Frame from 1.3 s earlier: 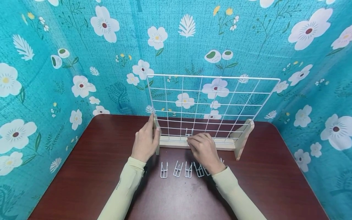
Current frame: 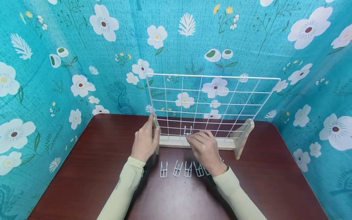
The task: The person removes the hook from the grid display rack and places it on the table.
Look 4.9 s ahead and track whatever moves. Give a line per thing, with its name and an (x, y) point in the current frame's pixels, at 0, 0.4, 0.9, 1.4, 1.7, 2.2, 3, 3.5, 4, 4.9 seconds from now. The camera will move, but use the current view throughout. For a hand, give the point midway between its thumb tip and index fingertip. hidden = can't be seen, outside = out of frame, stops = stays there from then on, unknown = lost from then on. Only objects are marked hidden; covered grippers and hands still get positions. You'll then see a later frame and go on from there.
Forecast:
white wire hook: (188, 131) (187, 135) (190, 139) (196, 140) (201, 141) (208, 143) (221, 142) (226, 146) (230, 153) (231, 160)
right hand: (190, 138) (190, 141) (194, 146) (201, 147) (205, 147) (212, 148) (225, 148) (231, 151) (234, 157) (238, 161)

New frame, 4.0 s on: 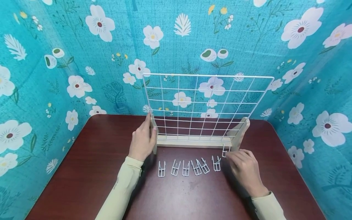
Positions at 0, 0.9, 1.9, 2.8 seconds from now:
white wire hook: (226, 151) (228, 158) (228, 164) (227, 165)
right hand: (230, 155) (234, 159) (233, 162) (232, 159)

